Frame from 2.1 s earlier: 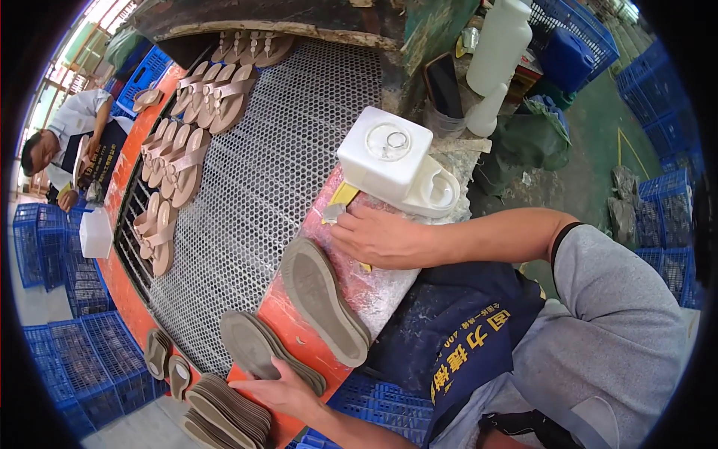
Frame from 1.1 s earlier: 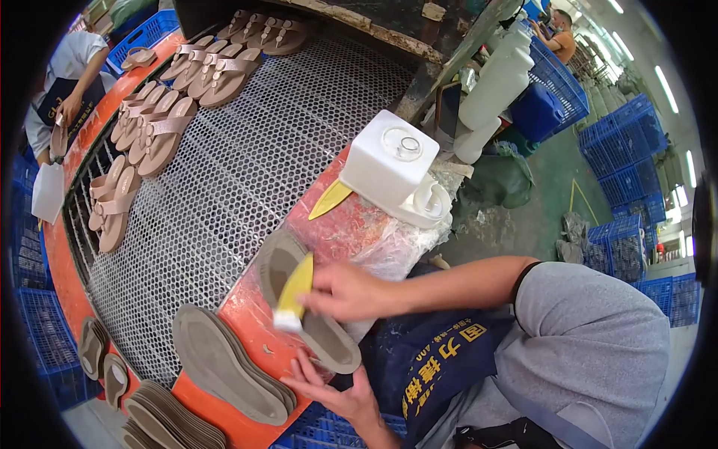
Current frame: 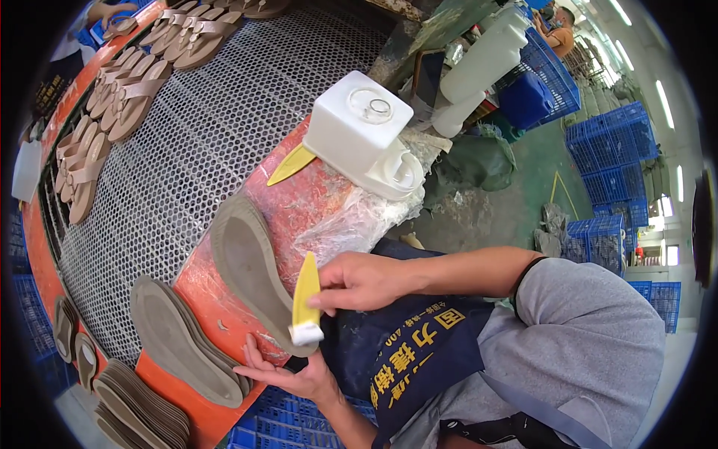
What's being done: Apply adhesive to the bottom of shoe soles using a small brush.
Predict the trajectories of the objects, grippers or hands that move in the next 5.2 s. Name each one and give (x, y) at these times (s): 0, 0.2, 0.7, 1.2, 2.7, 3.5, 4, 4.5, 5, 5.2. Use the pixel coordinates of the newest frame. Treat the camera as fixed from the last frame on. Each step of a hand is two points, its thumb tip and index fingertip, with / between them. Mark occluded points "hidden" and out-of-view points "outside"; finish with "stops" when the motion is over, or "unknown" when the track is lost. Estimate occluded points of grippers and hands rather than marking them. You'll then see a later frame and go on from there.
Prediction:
yellow-handled glue brush: (306, 299) (299, 230) (259, 174) (218, 218) (288, 307) (295, 247) (258, 190) (222, 216) (205, 267) (213, 171)
grey-brown shoe sole: (259, 275) (260, 273) (256, 280) (255, 290) (254, 280) (254, 280) (252, 283) (252, 290) (259, 303) (242, 286)
left hand: (304, 336)/(235, 363) (309, 337)/(234, 360) (312, 320)/(232, 335) (299, 334)/(230, 341) (273, 398)/(229, 405) (268, 378)/(223, 377) (300, 324)/(235, 328) (296, 332)/(228, 339) (294, 335)/(225, 342) (285, 343)/(215, 355)
right hand: (318, 305)/(328, 313) (303, 260)/(305, 271) (264, 182)/(269, 199) (225, 193)/(234, 205) (306, 324)/(320, 330) (301, 270)/(309, 284) (262, 203)/(270, 220) (230, 202)/(241, 218) (200, 236)/(215, 243) (216, 193)/(227, 207)

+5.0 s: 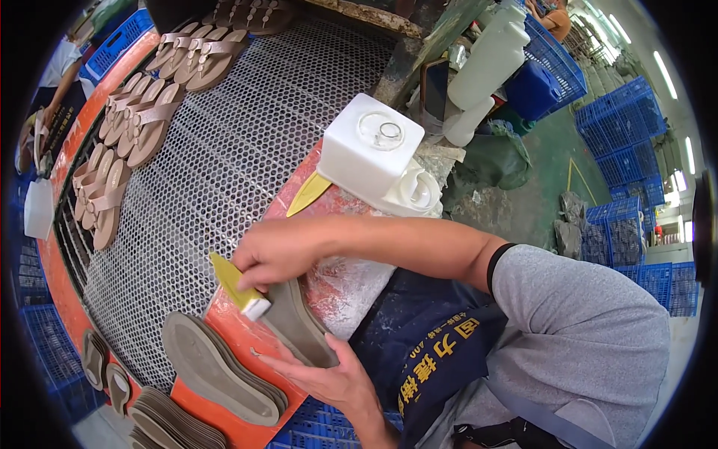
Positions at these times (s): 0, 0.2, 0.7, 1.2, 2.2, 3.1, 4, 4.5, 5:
yellow-handled glue brush: (238, 286) (238, 196) (275, 287) (319, 331) (300, 271) (234, 244) (282, 229) (267, 256) (304, 327)
grey-brown shoe sole: (293, 318) (278, 305) (287, 320) (287, 320) (287, 320) (282, 314) (274, 311) (280, 317) (280, 317)
left hand: (324, 343)/(260, 353) (316, 351)/(251, 366) (265, 401)/(219, 425) (267, 370)/(236, 350) (277, 348)/(263, 322) (299, 344)/(271, 323) (305, 329)/(255, 332) (232, 402)/(200, 417) (252, 331)/(202, 313)
right hand: (231, 258)/(246, 263) (244, 217)/(255, 229) (289, 286)/(301, 293) (332, 342)/(343, 345) (308, 284)/(321, 298) (240, 244)/(260, 249) (293, 231)/(294, 248) (277, 261)/(288, 274) (314, 329)/(324, 334)

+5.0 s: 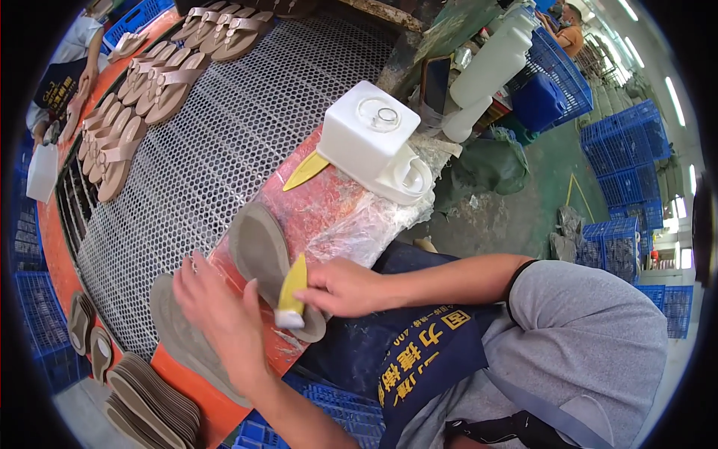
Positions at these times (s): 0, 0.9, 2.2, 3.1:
yellow-handled glue brush: (293, 291) (308, 286) (217, 209) (262, 173)
right hand: (302, 293)/(312, 301) (318, 290)/(330, 299) (228, 233)/(245, 240) (271, 184)/(274, 197)

